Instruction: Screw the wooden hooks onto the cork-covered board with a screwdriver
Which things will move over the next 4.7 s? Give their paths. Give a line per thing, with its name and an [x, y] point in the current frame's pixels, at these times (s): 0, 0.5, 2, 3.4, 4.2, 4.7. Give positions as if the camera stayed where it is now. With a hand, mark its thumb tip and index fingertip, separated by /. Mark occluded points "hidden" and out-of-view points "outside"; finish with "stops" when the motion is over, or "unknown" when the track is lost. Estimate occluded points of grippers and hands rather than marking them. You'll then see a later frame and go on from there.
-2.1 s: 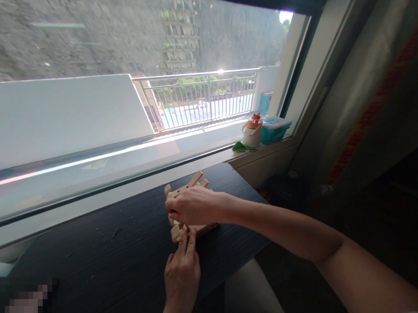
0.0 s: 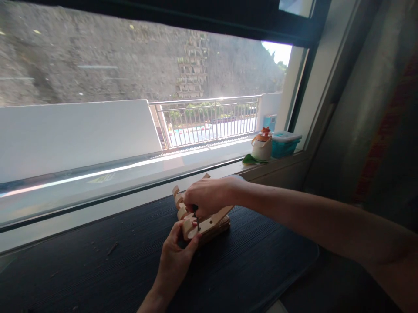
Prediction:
left hand: [199, 232]/[194, 225] [198, 234]/[190, 221] [196, 234]/[188, 217] [198, 233]/[190, 219] [194, 237]/[188, 212] [187, 239]/[186, 224]
right hand: [198, 218]/[196, 215] [199, 217]/[191, 220] [193, 214]/[191, 211] [191, 212]/[191, 210] [196, 212]/[193, 213] [195, 213]/[193, 214]

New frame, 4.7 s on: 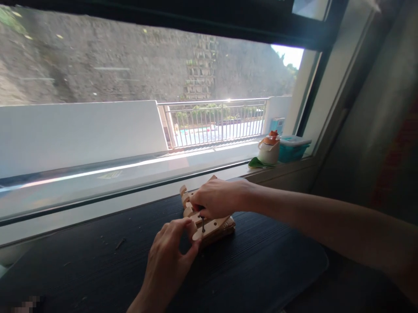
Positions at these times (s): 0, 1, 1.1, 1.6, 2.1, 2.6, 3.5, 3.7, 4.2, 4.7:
left hand: [193, 238]/[192, 224] [195, 238]/[194, 219] [196, 237]/[194, 218] [196, 237]/[192, 217] [201, 241]/[198, 227] [204, 241]/[200, 226] [205, 253]/[205, 238] [205, 254]/[205, 234] [208, 254]/[207, 231] [209, 255]/[208, 231]
right hand: [202, 214]/[200, 214] [202, 209]/[197, 208] [201, 207]/[195, 208] [196, 205]/[195, 206] [203, 209]/[196, 211] [201, 212]/[197, 213] [202, 213]/[200, 213] [203, 212]/[200, 214] [203, 215]/[198, 215] [202, 212]/[194, 210]

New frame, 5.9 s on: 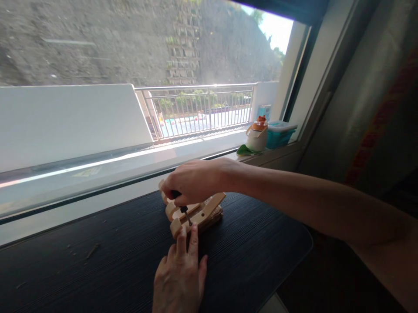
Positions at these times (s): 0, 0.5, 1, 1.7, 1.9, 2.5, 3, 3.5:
right hand: [180, 203]/[178, 203] [177, 196]/[179, 194] [176, 201]/[179, 201] [179, 196]/[178, 197] [177, 199]/[181, 197] [175, 198]/[179, 196] [176, 197]/[178, 198] [178, 198]/[175, 201]

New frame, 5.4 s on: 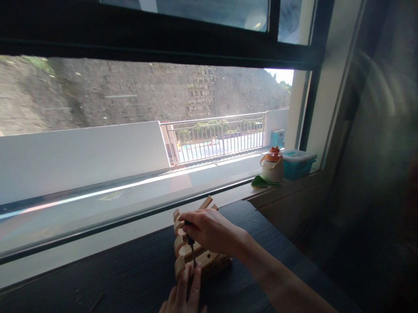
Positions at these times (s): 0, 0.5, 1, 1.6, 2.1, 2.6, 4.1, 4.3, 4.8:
black-handled screwdriver: [191, 240] [189, 242] [190, 248] [191, 248] [191, 243] [193, 244] [193, 242] [192, 252] [193, 243]
right hand: [186, 228]/[178, 223] [183, 233]/[172, 227] [182, 237]/[171, 229] [183, 234]/[178, 232] [182, 229]/[182, 225] [183, 229]/[187, 229] [184, 226]/[187, 230] [183, 234]/[179, 234] [184, 228]/[186, 230]

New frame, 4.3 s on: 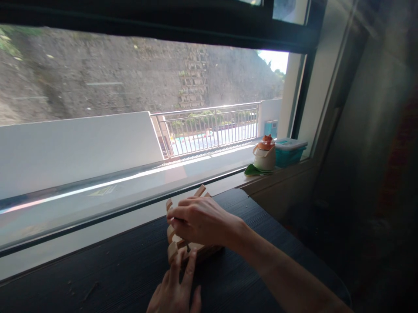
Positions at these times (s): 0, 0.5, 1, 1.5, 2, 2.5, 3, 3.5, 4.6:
black-handled screwdriver: [184, 238] [184, 229] [183, 230] [182, 233] [182, 229] [184, 229] [182, 233] hidden [180, 230]
wooden hook: [195, 247] [195, 245] [196, 245] [196, 247] [196, 247] [196, 244] [195, 246] [185, 253] [195, 247]
right hand: [173, 222]/[170, 222] [175, 215]/[177, 218] [174, 222]/[177, 219] [169, 229]/[171, 225] [176, 224]/[172, 222] [173, 220]/[180, 216] [173, 222]/[175, 223] [170, 228]/[170, 228] [168, 227]/[175, 223]

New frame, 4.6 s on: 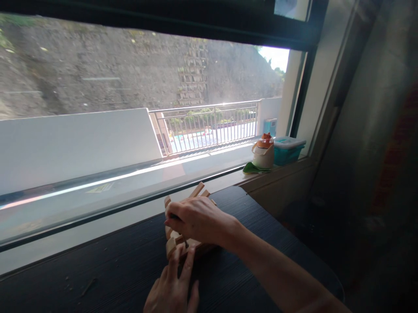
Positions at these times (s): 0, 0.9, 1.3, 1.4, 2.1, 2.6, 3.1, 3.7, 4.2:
wooden hook: [193, 243] [193, 241] [185, 247] [184, 250] [192, 246] [194, 240] [194, 242] [187, 246] [192, 246]
right hand: [167, 223]/[174, 219] [168, 220]/[173, 214] [166, 228]/[166, 223] [167, 230]/[163, 226] [168, 225]/[165, 221] [169, 219]/[175, 213] [166, 220]/[172, 218] [165, 226]/[169, 225] [171, 221]/[170, 220]

